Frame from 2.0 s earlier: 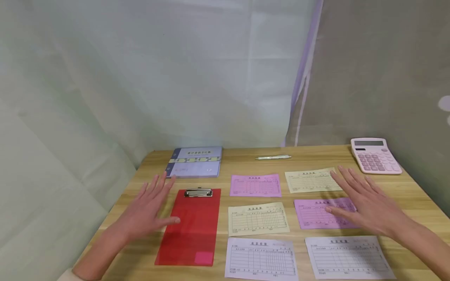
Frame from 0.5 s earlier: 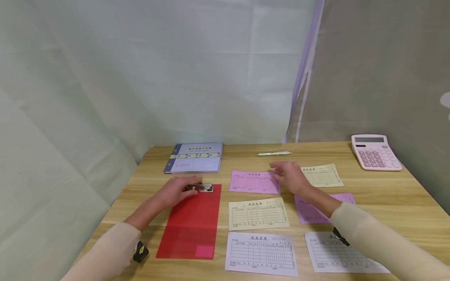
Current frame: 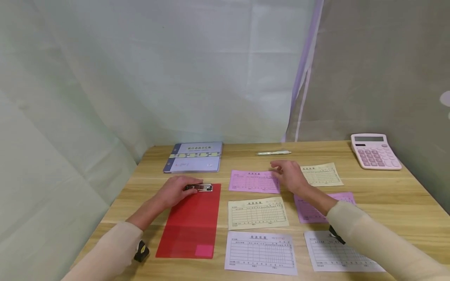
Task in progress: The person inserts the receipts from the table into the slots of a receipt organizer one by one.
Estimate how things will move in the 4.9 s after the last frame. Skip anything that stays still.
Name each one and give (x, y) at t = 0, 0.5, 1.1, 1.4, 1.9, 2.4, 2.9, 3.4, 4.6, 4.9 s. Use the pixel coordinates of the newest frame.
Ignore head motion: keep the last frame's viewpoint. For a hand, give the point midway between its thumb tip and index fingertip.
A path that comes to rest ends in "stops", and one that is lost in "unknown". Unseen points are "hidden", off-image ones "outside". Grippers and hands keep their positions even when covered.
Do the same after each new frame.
pink receipt: (255, 182) (254, 182) (251, 175) (242, 169) (224, 186) (209, 209) (202, 206) (200, 206) stops
right hand: (265, 168) (265, 172) (259, 162) (253, 158) (235, 171) (219, 190) (211, 190) stops

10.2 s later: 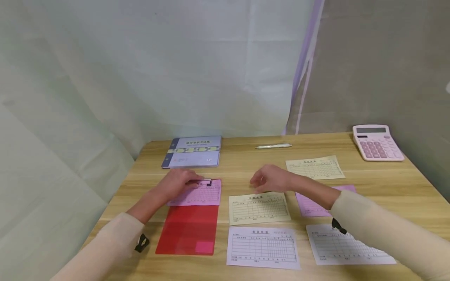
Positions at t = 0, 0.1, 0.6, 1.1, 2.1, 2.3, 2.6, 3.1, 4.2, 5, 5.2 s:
yellow receipt: (259, 208) (259, 208) (259, 208) (259, 209) (228, 198) (219, 201) (207, 205) (194, 201) (196, 198) stops
right hand: (245, 189) (249, 190) (265, 193) (269, 195) (244, 184) (232, 187) (220, 189) (209, 188) stops

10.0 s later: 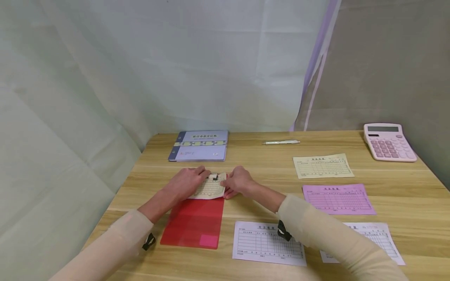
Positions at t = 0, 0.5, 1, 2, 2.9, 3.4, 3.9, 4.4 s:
white receipt: (269, 243) (269, 243) (269, 243) (269, 243) (269, 243) (268, 239) (264, 233) (237, 211)
right hand: (214, 187) (214, 187) (213, 187) (255, 186) (278, 230) (278, 227) (275, 217) (251, 199)

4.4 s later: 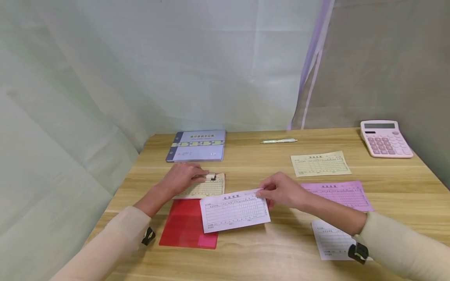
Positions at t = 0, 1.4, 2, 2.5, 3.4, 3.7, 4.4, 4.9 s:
white receipt: (235, 211) (201, 195) (201, 192) (203, 189) stops
right hand: (249, 198) (213, 184) stops

